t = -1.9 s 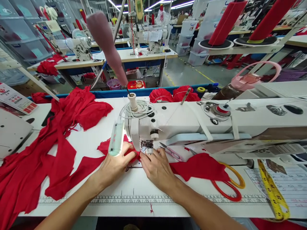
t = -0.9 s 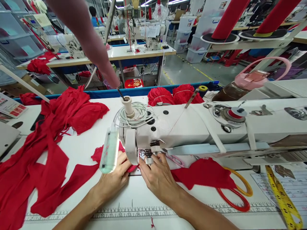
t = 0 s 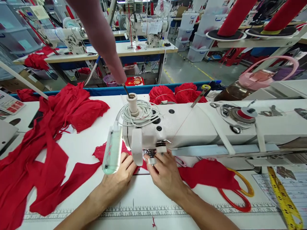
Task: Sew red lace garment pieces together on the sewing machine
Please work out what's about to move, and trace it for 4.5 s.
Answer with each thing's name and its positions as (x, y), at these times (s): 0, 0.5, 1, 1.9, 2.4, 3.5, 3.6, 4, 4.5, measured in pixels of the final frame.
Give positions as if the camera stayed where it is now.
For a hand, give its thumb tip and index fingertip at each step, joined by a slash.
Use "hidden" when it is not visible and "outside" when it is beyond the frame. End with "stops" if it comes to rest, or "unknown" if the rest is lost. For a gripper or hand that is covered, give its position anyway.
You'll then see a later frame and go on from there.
red lace garment piece: (192, 174) (137, 163) (137, 160) (137, 159) (137, 160) (134, 157) (133, 158) (136, 157) (140, 159)
right hand: (151, 158)/(146, 161) (149, 163)/(144, 166) (148, 163)/(137, 155) (146, 162)/(138, 152) (147, 161)/(139, 158) (149, 164)/(138, 153) (149, 164)/(139, 153) (152, 166)/(144, 160) (169, 175)/(162, 164)

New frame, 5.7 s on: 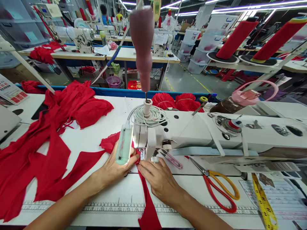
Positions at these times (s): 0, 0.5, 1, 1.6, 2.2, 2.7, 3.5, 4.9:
red lace garment piece: (139, 165) (139, 164) (139, 166) (139, 161) (140, 166) (139, 165) (138, 161) (137, 173)
right hand: (153, 173)/(138, 166) (152, 171)/(138, 164) (152, 173)/(138, 162) (153, 172)/(139, 164) (152, 173)/(139, 162) (192, 220)/outside (141, 182)/(137, 172) (150, 173)/(137, 165)

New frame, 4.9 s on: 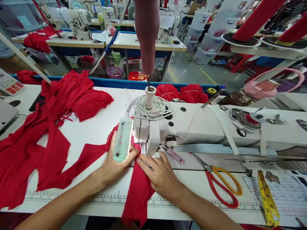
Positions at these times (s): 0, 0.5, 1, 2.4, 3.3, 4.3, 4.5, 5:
red lace garment piece: (137, 167) (138, 166) (142, 165) (129, 171) (131, 171) (131, 153) (131, 152) (113, 139)
right hand: (150, 167)/(137, 159) (149, 166)/(137, 160) (165, 177)/(161, 185) (153, 176)/(134, 167) (154, 174)/(133, 163) (151, 173)/(134, 170) (150, 173)/(134, 169) (147, 171)/(134, 163)

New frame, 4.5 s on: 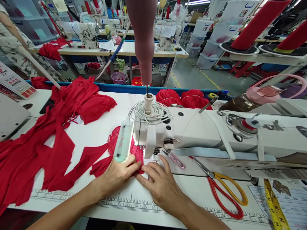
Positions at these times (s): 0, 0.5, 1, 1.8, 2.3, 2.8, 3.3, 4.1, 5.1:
red lace garment piece: (132, 154) (115, 141) (116, 144) (115, 149) (113, 149) (110, 153) (110, 154) (113, 147) hidden
left hand: (132, 165)/(140, 163) (130, 160)/(141, 159) (130, 158)/(135, 163) (132, 160)/(136, 166) (134, 161)/(139, 161) (134, 160)/(140, 159) (137, 161)/(142, 161) (129, 167)/(140, 162) unknown
right hand: (150, 176)/(135, 172) (147, 174)/(135, 166) (142, 176)/(136, 168) (144, 177)/(134, 170) (146, 172)/(139, 164) (146, 170)/(140, 163) (147, 170)/(141, 164) (149, 163)/(142, 160) (157, 156)/(152, 155)

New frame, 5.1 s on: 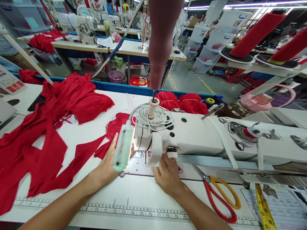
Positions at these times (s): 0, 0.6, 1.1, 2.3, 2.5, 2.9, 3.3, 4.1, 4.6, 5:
red lace garment piece: hidden (108, 133) (71, 200) (103, 192) (105, 190) (111, 194) (115, 192) (114, 179) (115, 186) (118, 182)
right hand: (156, 160)/(151, 159) (146, 168)/(139, 167) (84, 190)/(65, 185) (131, 187)/(125, 181) (132, 188)/(127, 183) (132, 192)/(129, 186) (144, 160)/(135, 156) (134, 183)/(135, 176) (134, 184)/(135, 176) (135, 180)/(135, 172)

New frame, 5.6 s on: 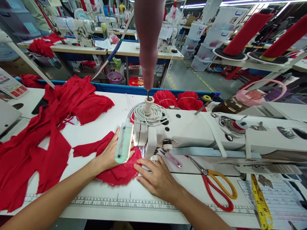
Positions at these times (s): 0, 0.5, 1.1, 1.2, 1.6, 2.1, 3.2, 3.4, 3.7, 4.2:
red lace garment piece: (122, 169) (105, 183) (91, 190) (84, 194) (66, 209) (74, 225) (129, 225) (127, 229) (135, 217) (148, 185)
left hand: (133, 149)/(134, 152) (103, 166)/(111, 156) (81, 176)/(84, 162) (80, 186)/(82, 177) (56, 200)/(59, 203) (70, 223)/(80, 206) (110, 221)/(104, 213) outside/(93, 221) (108, 184)/(111, 185) (116, 219)/(121, 205)
right hand: (138, 176)/(135, 167) (128, 164)/(124, 163) (107, 159)/(109, 162) (101, 162)/(101, 165) (97, 162)/(96, 167) (82, 205)/(94, 206) (141, 201)/(146, 207) (143, 205)/(148, 211) outside/(143, 218) (147, 212)/(138, 203)

